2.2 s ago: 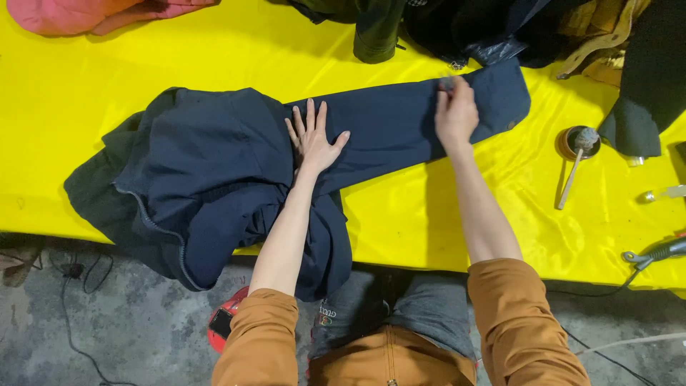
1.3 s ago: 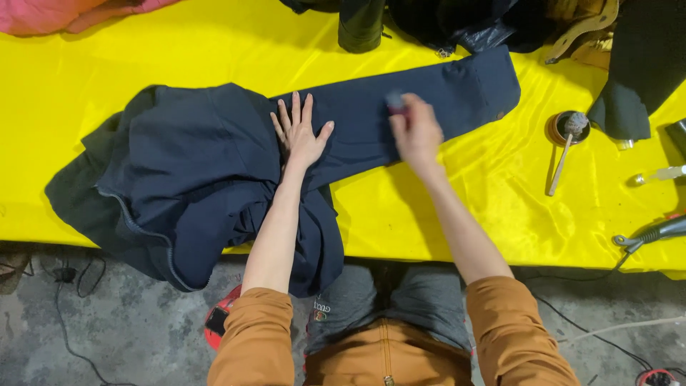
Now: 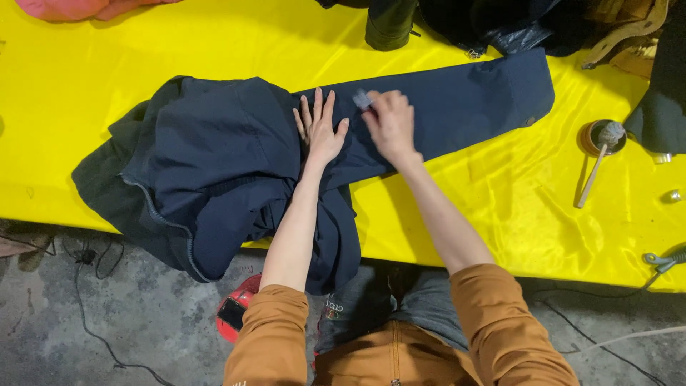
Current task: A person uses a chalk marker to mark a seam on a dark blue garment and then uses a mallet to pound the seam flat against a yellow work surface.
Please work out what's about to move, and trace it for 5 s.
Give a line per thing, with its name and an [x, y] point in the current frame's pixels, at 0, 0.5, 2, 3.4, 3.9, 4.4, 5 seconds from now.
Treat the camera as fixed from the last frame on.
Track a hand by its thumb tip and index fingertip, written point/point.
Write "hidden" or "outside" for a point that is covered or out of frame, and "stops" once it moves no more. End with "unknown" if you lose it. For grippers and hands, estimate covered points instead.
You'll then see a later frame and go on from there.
red thread snips: [367, 104] [366, 102] [563, 141] stops
small clear spray bottle: outside outside outside outside [643, 121] [442, 101] [475, 101]
right hand: [365, 115]/[369, 97] [363, 113]/[369, 97] [462, 98]/[474, 80] outside [627, 126]/[676, 109] [434, 104]/[441, 78] [467, 100]/[471, 83]

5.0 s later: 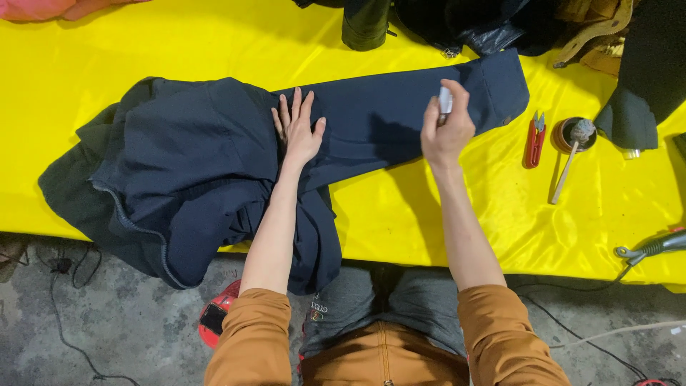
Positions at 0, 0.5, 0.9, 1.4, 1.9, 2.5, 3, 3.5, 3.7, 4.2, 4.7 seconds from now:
small clear spray bottle: [445, 103] [377, 116] [394, 87] [448, 113] [381, 124] [641, 161] [632, 162] stops
wooden stick mallet with gray padded head: [569, 159] [569, 159] [569, 159] [569, 159] [569, 159] [569, 159] [569, 159] [569, 159] [571, 157] [406, 113] [384, 128]
right hand: [440, 101]/[442, 84] [372, 120]/[368, 100] [389, 91]/[391, 71] [439, 116]/[442, 99] [372, 126]/[372, 112] [643, 153]/[662, 150] [618, 168]/[649, 153] [595, 148]/[606, 157] [559, 172]/[571, 174] [422, 131]/[422, 118] [396, 137]/[393, 134]

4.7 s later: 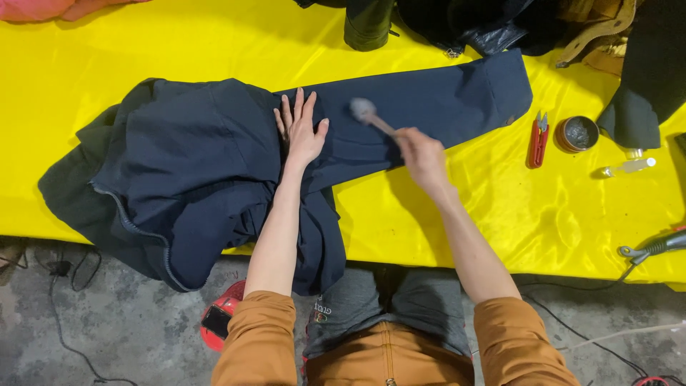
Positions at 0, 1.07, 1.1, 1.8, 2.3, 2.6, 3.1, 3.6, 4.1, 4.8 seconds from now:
wooden stick mallet with gray padded head: [387, 129] [386, 127] [404, 116] [398, 143] [402, 118] [373, 137] [384, 109] [384, 102] [416, 105] [429, 111]
left hand: [327, 120]/[313, 93] [338, 126]/[312, 93] [340, 128]/[312, 93] [346, 135]/[312, 92] stops
right hand: [399, 138]/[396, 135] [408, 137]/[399, 126] [421, 132]/[412, 121] [424, 152]/[414, 145] [419, 129]/[414, 123] [392, 145]/[387, 137] [395, 124]/[394, 117] [390, 122]/[392, 115] [418, 124]/[421, 116] [446, 120]/[444, 113]

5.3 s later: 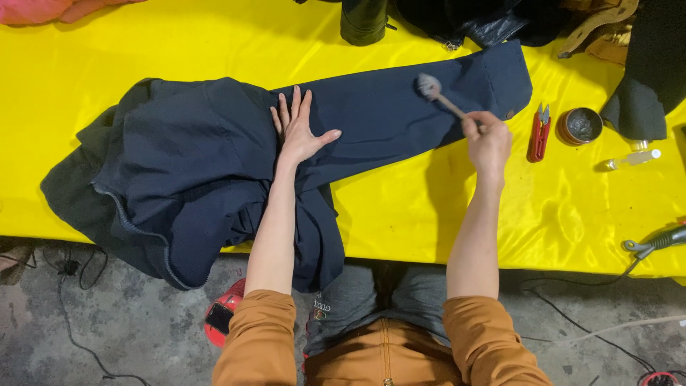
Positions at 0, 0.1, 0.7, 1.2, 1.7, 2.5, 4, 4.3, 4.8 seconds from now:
wooden stick mallet with gray padded head: [451, 106] [415, 132] [425, 118] [428, 108] [392, 114] [424, 106] [375, 117] [415, 105] [418, 103]
left hand: [342, 133]/[309, 91] [341, 130]/[310, 92] [330, 123]/[309, 93] [329, 122]/[309, 92] [328, 122]/[309, 93] [326, 121]/[310, 93] stops
right hand: [467, 123]/[464, 117] [439, 142]/[435, 135] [444, 129]/[441, 124] [446, 122]/[445, 116] [409, 129]/[408, 123] [433, 123]/[431, 117] [383, 140]/[387, 131] [420, 126]/[422, 119] [421, 124]/[425, 118]

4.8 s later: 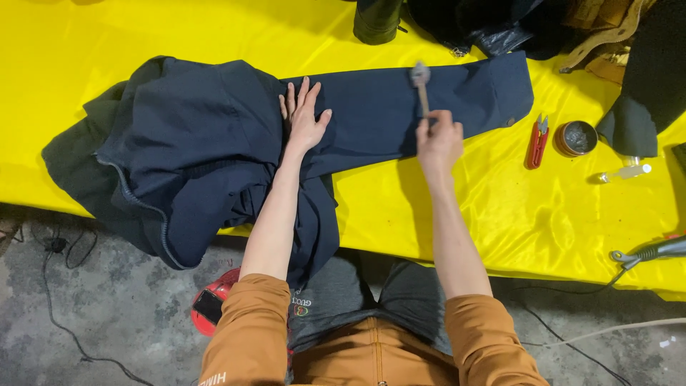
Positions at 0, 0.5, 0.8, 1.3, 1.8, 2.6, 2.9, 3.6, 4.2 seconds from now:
wooden stick mallet with gray padded head: [424, 102] [431, 104] [403, 107] [391, 112] [417, 108] [378, 124] [434, 107] [406, 113] [363, 124]
right hand: [426, 122]/[430, 116] [432, 121]/[437, 116] [409, 127]/[413, 120] [401, 133]/[404, 126] [423, 127]/[426, 120] [388, 142]/[390, 137] [441, 129]/[440, 123] [411, 135]/[415, 130] [373, 139]/[375, 134]

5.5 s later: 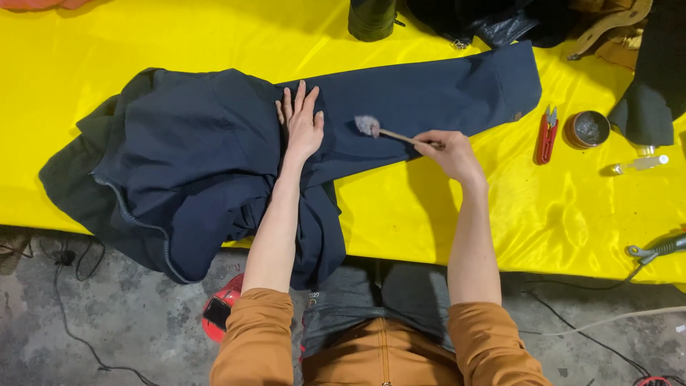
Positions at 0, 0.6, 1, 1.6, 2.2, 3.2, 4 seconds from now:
wooden stick mallet with gray padded head: [394, 135] [453, 108] [398, 109] [387, 105] [369, 120] [389, 131] [400, 105]
right hand: [419, 149]/[415, 142] [468, 127]/[465, 119] [415, 123]/[414, 118] [396, 121]/[398, 117] [381, 138]/[382, 132] [407, 142]/[408, 138] [413, 119]/[413, 114]

